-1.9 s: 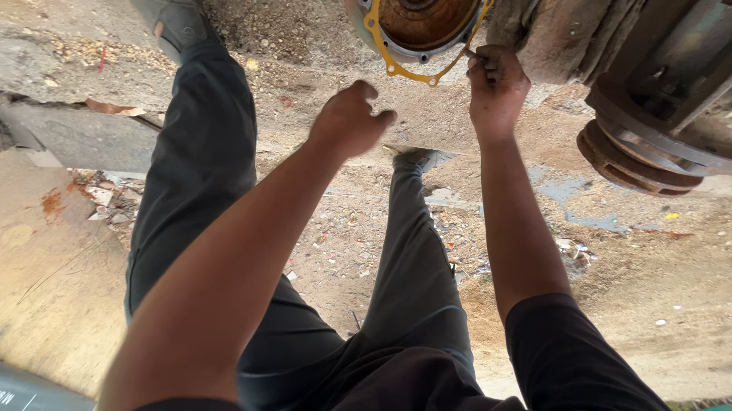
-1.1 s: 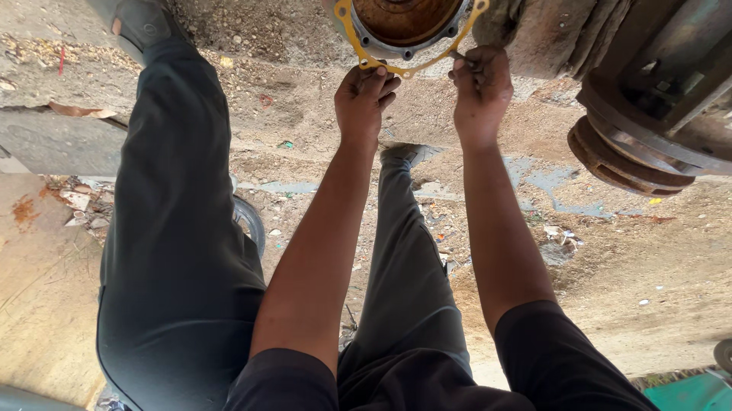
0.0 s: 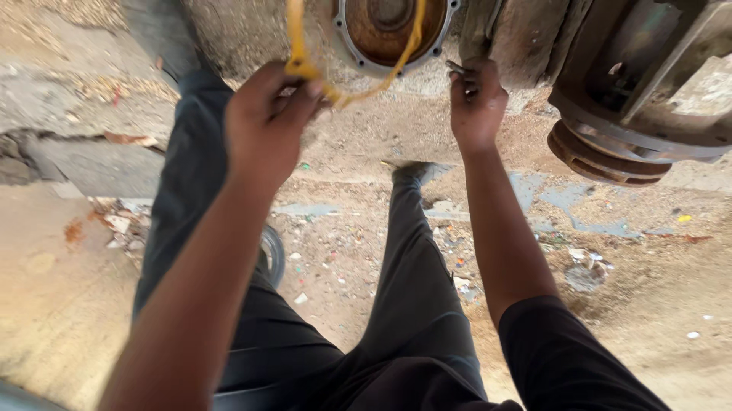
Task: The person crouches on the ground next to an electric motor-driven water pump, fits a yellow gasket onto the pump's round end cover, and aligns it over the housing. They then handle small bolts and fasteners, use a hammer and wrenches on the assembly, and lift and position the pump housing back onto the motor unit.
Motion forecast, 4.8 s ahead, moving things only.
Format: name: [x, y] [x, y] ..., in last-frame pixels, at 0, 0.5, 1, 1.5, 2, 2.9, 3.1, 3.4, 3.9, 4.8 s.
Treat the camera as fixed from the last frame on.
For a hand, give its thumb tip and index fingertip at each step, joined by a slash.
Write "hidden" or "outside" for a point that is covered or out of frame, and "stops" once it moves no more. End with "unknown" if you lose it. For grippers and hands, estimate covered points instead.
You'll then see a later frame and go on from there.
yellow ring gasket: [355, 40] [297, 43] [295, 31] [323, 20] [351, 16] [370, 8] [371, 3] outside outside outside
short threaded metal stud: [456, 67] [450, 54] [449, 52] hidden hidden hidden hidden hidden hidden hidden
left hand: [314, 87]/[311, 76] [252, 90]/[257, 81] [245, 84]/[248, 69] [262, 64]/[266, 55] [289, 57]/[292, 40] [307, 46]/[309, 37] [306, 46]/[308, 37] [308, 44]/[311, 35] [312, 45]/[317, 35] [311, 12]/[314, 7]
right hand: [459, 75]/[469, 69] [455, 59]/[458, 53] [454, 57]/[456, 50] [459, 52]/[461, 49] [455, 50]/[462, 48] [441, 36]/[458, 42] [449, 42]/[473, 58] [452, 44]/[470, 72] [446, 45]/[461, 43] [444, 47]/[461, 57]

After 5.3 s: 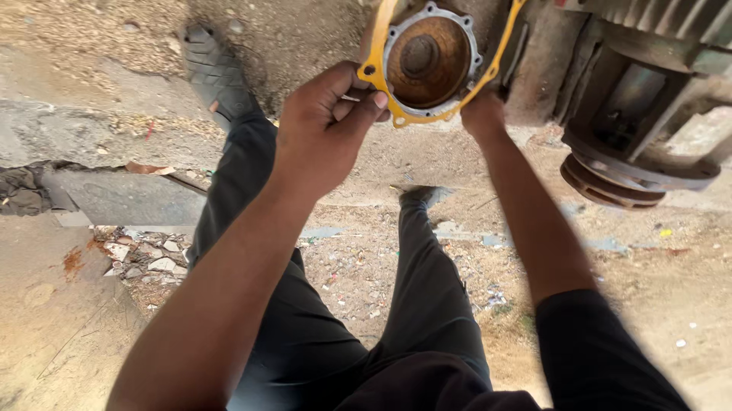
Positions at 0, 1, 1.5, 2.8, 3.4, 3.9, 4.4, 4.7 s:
yellow ring gasket: [441, 48] [454, 85] [453, 75] [458, 65] [453, 74] [459, 76] [460, 84] [474, 80]
left hand: [379, 97]/[382, 90] [397, 111]/[391, 111] [396, 109]/[394, 103] [399, 97]/[396, 93] [398, 104]/[396, 97] [397, 109]/[400, 98] [396, 117]/[399, 110] [405, 110]/[406, 103]
right hand: [460, 98]/[461, 102] [462, 110]/[466, 102] [461, 98]/[466, 100] [459, 83]/[460, 106] [471, 114]/[473, 109] [465, 112]/[468, 112] [457, 96]/[465, 107] [458, 91]/[448, 101]

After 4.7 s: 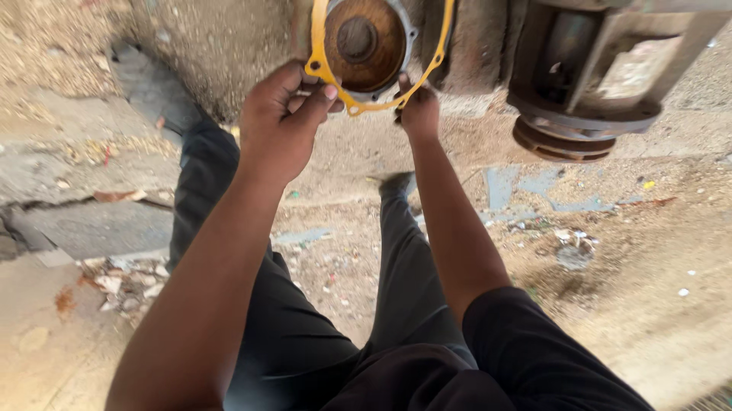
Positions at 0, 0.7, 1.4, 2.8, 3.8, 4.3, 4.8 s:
yellow ring gasket: [381, 46] [598, 16] outside stops
short threaded metal stud: hidden hidden hidden hidden [631, 141] [547, 152] [575, 91]
left hand: [330, 90]/[332, 83] [459, 91]/[459, 80] [620, 108]/[630, 91] [612, 89]/[617, 76] [639, 152]/[658, 132] [534, 149]/[523, 150] [469, 150]/[467, 134]
right hand: [403, 67]/[397, 80] [572, 101]/[572, 93] [661, 37]/[657, 36] outside [626, 165]/[621, 150] [542, 165]/[575, 165] [578, 102]/[601, 93]

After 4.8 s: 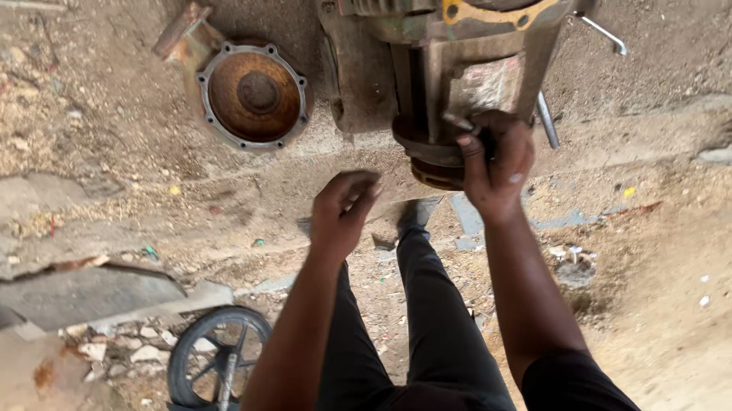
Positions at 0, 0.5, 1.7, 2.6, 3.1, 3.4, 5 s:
short threaded metal stud: [459, 122] [459, 157] [430, 228] [426, 214] [430, 223] [433, 228] [595, 34]
left hand: [379, 189]/[376, 173] [440, 164]/[436, 152] [425, 228]/[424, 214] [409, 224]/[409, 206] [410, 204]/[403, 203] [428, 235]/[420, 220] [560, 130]/[555, 135]
right hand: [464, 132]/[481, 122] [454, 157]/[464, 141] [447, 213]/[432, 212] [428, 201]/[427, 213] [417, 211]/[425, 207] [433, 231]/[443, 211] [593, 34]/[593, 26]

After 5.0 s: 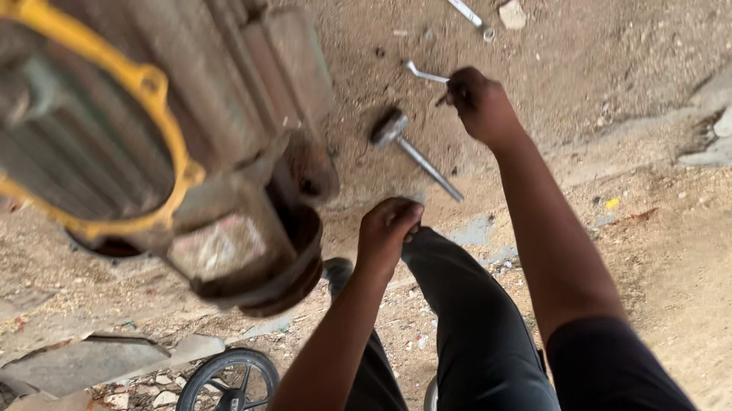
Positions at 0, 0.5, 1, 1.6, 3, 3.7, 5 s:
short threaded metal stud: [443, 99] [439, 56] stops
short threaded metal stud: hidden hidden hidden [423, 217] [450, 188] [463, 170] [457, 160]
left hand: [418, 207]/[421, 208] [424, 192]/[415, 183] [411, 183]/[400, 165] [419, 224]/[412, 213] [436, 177]/[436, 201] [453, 164]/[449, 186] [442, 154]/[445, 176]

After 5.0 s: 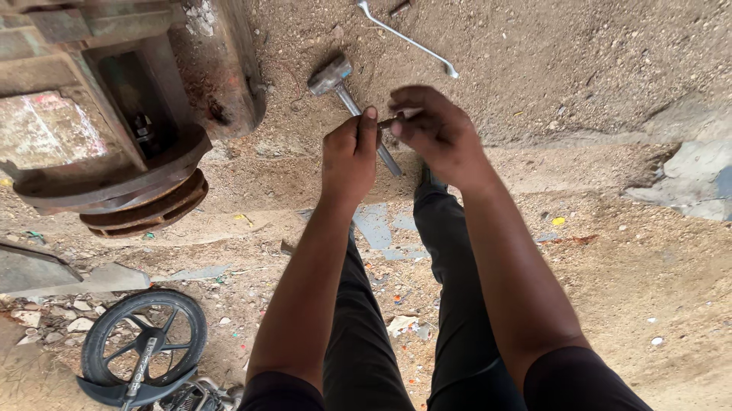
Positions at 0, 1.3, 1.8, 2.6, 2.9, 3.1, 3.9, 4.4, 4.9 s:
short threaded metal stud: [388, 122] [354, 214] [120, 271] [63, 260] [51, 231] [20, 192] outside outside outside
left hand: [373, 111]/[376, 139] [346, 218]/[349, 211] [127, 269]/[133, 260] [34, 280]/[23, 280] [58, 237]/[52, 229] [18, 203]/[9, 193] outside outside outside
right hand: [401, 126]/[396, 106] [367, 136]/[366, 144] [109, 280]/[107, 270] [80, 240]/[115, 242] [44, 231]/[54, 221] [50, 198]/[51, 179] [51, 238]/[54, 214] [31, 227]/[25, 203] outside

